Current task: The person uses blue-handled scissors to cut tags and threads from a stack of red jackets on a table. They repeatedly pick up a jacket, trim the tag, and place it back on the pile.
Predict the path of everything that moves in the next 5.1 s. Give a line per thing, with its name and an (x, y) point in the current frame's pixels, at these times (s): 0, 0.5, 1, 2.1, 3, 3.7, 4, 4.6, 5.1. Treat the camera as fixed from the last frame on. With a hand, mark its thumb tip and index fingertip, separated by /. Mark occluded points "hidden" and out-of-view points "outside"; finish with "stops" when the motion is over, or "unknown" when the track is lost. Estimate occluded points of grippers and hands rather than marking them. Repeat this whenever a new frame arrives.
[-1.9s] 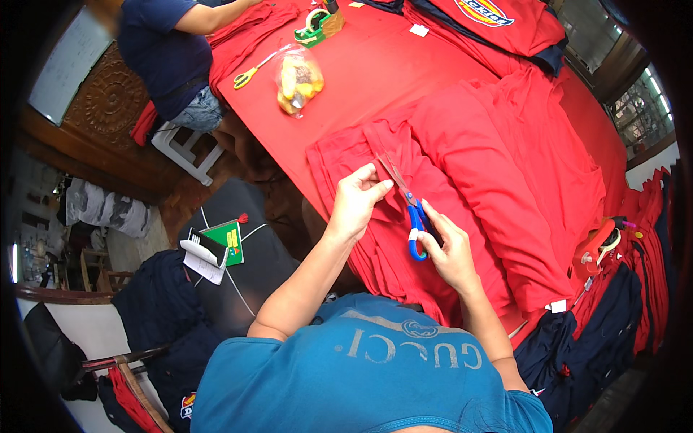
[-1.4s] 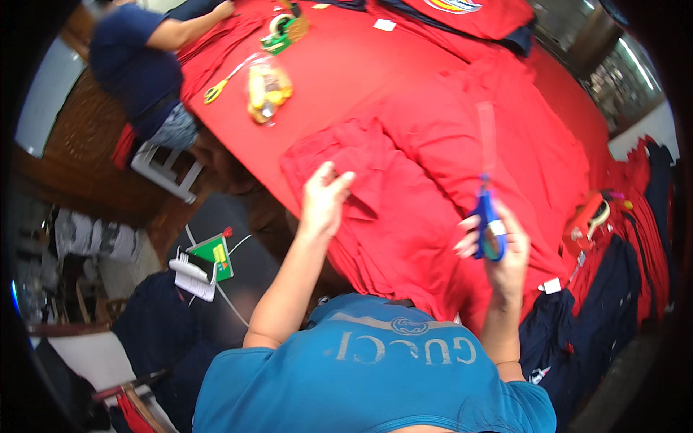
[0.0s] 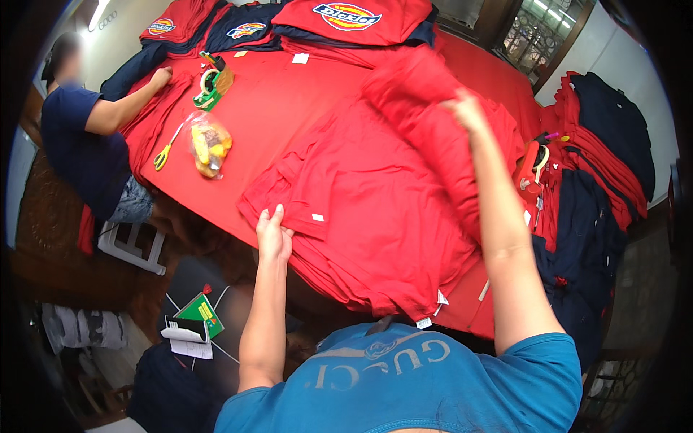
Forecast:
blue-handled scissors: (523, 252) (523, 252) (523, 252) (523, 252) (523, 252) (522, 248) (532, 253) (419, 314) (416, 307)
red shirt with white tag: (363, 211) (338, 260) (363, 238) (266, 308) (389, 192) (412, 204) (405, 200) stops
bundle of red shirts: (444, 130) (498, 93) (515, 74) (433, 133) hidden hidden hidden hidden hidden
left hand: (282, 206)/(280, 200) (119, 340)/(120, 328) (143, 284)/(148, 280) (111, 419)/(94, 395) (367, 295)/(363, 286) (380, 281)/(385, 284) (384, 280)/(387, 279) (387, 288)/(388, 272) (388, 288)/(384, 266)
right hand: (442, 103)/(449, 86) (543, 23)/(541, 14) (572, 37)/(572, 32) (333, 222)/(305, 208) (494, 148)/(484, 134) (517, 254)/(528, 241) (526, 261)/(531, 244) (426, 332)/(429, 303) (427, 325)/(423, 300)

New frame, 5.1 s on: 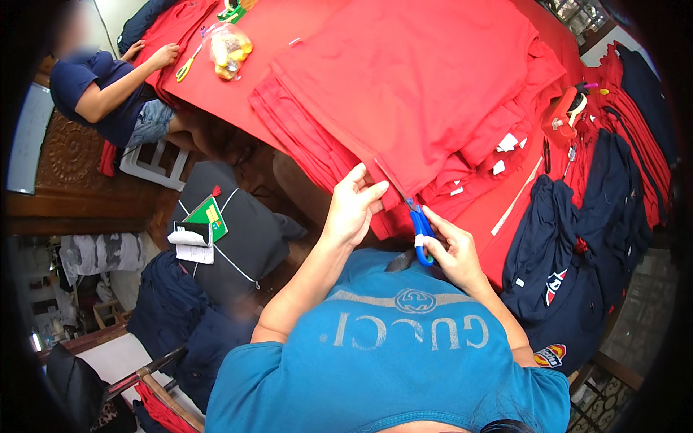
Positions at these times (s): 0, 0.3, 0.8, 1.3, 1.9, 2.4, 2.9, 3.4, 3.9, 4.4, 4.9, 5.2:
blue-handled scissors: (415, 212) (411, 204) (402, 192) (395, 175) (386, 154) (379, 143) (377, 139) (374, 135) (395, 139) (403, 129) (429, 112) (387, 78)
red shirt with white tag: (406, 87) (404, 82) (402, 74) (402, 67) (406, 61) (404, 57) (406, 54) (406, 54) (412, 65) (414, 70) (422, 62) (433, 61)
left hand: (384, 184)/(384, 161) (379, 179)/(379, 157) (370, 165)/(368, 144) (362, 151)/(357, 128) (357, 136)/(353, 114) (352, 125)/(348, 102) (361, 133)/(351, 102) (347, 120)/(339, 94) (334, 119)/(344, 115) (307, 99)/(309, 93) (316, 96)/(321, 91) (360, 114)/(359, 111)
right hand: (425, 238)/(425, 209) (423, 231)/(419, 203) (415, 220)/(411, 195) (410, 202)/(405, 176) (402, 182)/(398, 157) (395, 173)/(393, 142) (398, 167)/(391, 141) (392, 164)/(384, 141) (403, 170)/(402, 139) (417, 163)/(416, 133) (430, 148)/(434, 114) (380, 116)/(392, 89)

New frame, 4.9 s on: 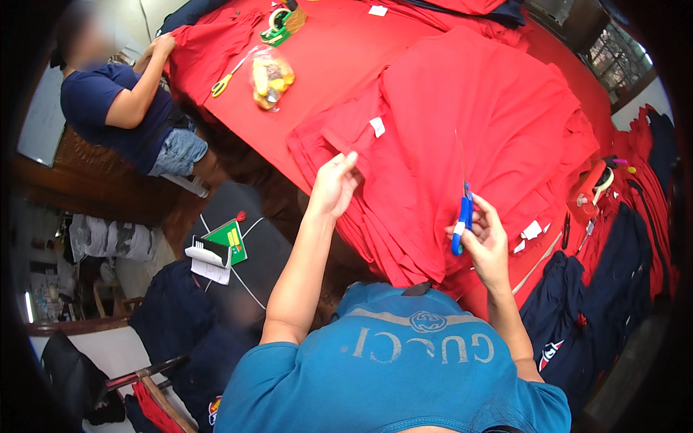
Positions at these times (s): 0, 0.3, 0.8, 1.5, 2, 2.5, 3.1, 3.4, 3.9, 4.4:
blue-handled scissors: (466, 200) (432, 157) (425, 188) (413, 188) (409, 187) (411, 193) (423, 189) (408, 192) (402, 201) (398, 201)
red shirt with white tag: (466, 135) (477, 138) (478, 137) stops
left hand: (356, 156)/(361, 150) (398, 185)/(397, 180) (367, 161)/(361, 147) (360, 151)/(343, 130) (366, 151)/(351, 131) (367, 152)/(355, 130) (358, 152)/(338, 126) (359, 153)/(335, 126) (349, 145)/(343, 132) (350, 151)/(345, 140)
right hand: (460, 229)/(468, 193) (417, 190)/(431, 159) (428, 212)/(431, 178) (420, 219)/(425, 181) (419, 219)/(422, 181) (421, 220)/(421, 187) (425, 217)/(427, 182) (417, 220)/(421, 185) (423, 221)/(402, 200) (421, 215)/(396, 206)

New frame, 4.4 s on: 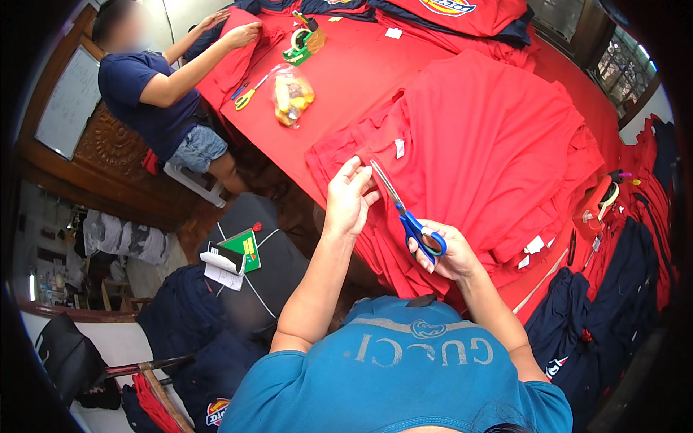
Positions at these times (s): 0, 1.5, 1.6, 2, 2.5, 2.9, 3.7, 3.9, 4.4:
blue-handled scissors: (406, 215) (414, 231) (415, 230) (419, 235) (417, 234) (542, 236) (542, 283) stops
red shirt with white tag: (485, 152) (496, 168) (496, 167) (499, 170) (500, 175) (470, 178) (439, 168) (417, 161) (427, 173)
left hand: (365, 168)/(361, 157) (381, 199)/(383, 177) (384, 198)/(386, 178) (390, 200)/(391, 180) (396, 211)/(395, 185) (333, 166)/(306, 144) (271, 124)/(270, 123) (223, 183)/(227, 171) (242, 233)/(240, 206)
right hand: (428, 230)/(406, 221) (420, 261)/(429, 224) (422, 262)/(430, 225) (426, 264)/(430, 230) (430, 262)/(429, 229) (542, 255)/(542, 233) (440, 302)/(441, 292) (441, 305)/(441, 299) (439, 287)/(440, 281)

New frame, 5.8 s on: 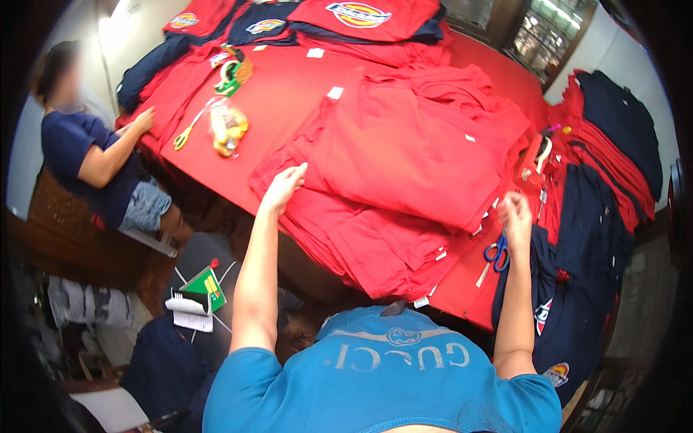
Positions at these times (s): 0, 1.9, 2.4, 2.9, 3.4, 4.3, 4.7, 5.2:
blue-handled scissors: (501, 245) (501, 245) (501, 245) (501, 245) (505, 241) (446, 266) (445, 278) (446, 277)
red shirt with white tag: (412, 152) hidden (624, 140) stops
red shirt with white tag: (363, 244) (363, 244) (363, 244) (363, 244) (346, 225) (356, 211) (353, 206) (355, 199)

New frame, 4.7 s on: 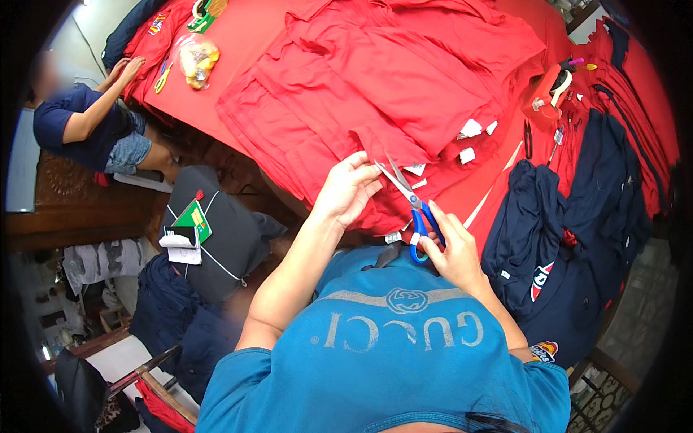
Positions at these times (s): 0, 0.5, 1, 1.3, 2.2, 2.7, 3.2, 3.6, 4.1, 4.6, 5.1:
blue-handled scissors: (417, 210) (418, 209) (421, 209) (417, 203) (426, 177) (329, 119) (317, 110) (317, 108) (314, 101) (311, 100) (312, 96)
red shirt with white tag: (325, 124) (328, 116) (329, 117) (329, 119) (335, 131) (308, 100) (309, 96) (306, 93) stops
left hand: (376, 165)/(380, 152) (387, 169)/(385, 155) (390, 169)/(388, 157) (389, 174)/(388, 156) (316, 114)/(328, 107) (289, 97)/(292, 88) (295, 99)/(296, 85) (290, 92)/(290, 78) (284, 86)/(287, 73) (287, 90)/(288, 76) (290, 90)/(286, 72)
right hand: (422, 240)/(431, 203) (423, 237)/(432, 202) (426, 238)/(428, 207) (426, 231)/(426, 200) (427, 203)/(431, 174) (346, 144)/(348, 112) (333, 130)/(332, 103) (333, 127)/(333, 102) (330, 121)/(330, 98) (327, 119)/(328, 93) (327, 111)/(327, 94)

